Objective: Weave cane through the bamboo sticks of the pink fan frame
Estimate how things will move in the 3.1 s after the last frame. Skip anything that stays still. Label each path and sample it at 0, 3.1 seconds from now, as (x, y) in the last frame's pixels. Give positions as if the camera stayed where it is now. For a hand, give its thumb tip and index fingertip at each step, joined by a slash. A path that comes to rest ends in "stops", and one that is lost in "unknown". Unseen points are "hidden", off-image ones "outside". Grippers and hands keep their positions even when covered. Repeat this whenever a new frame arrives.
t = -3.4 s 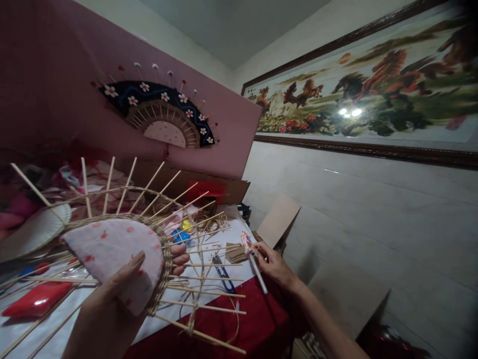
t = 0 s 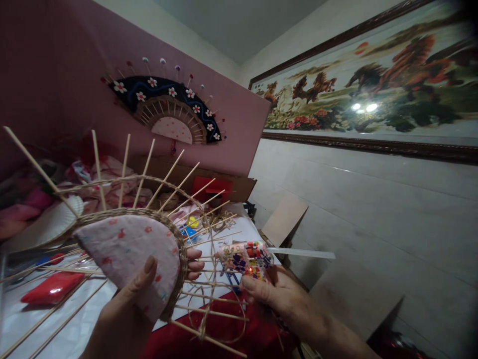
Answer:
left hand: (162, 253)/(186, 249) (149, 252)/(169, 244)
right hand: (242, 277)/(251, 295) (266, 254)/(245, 261)

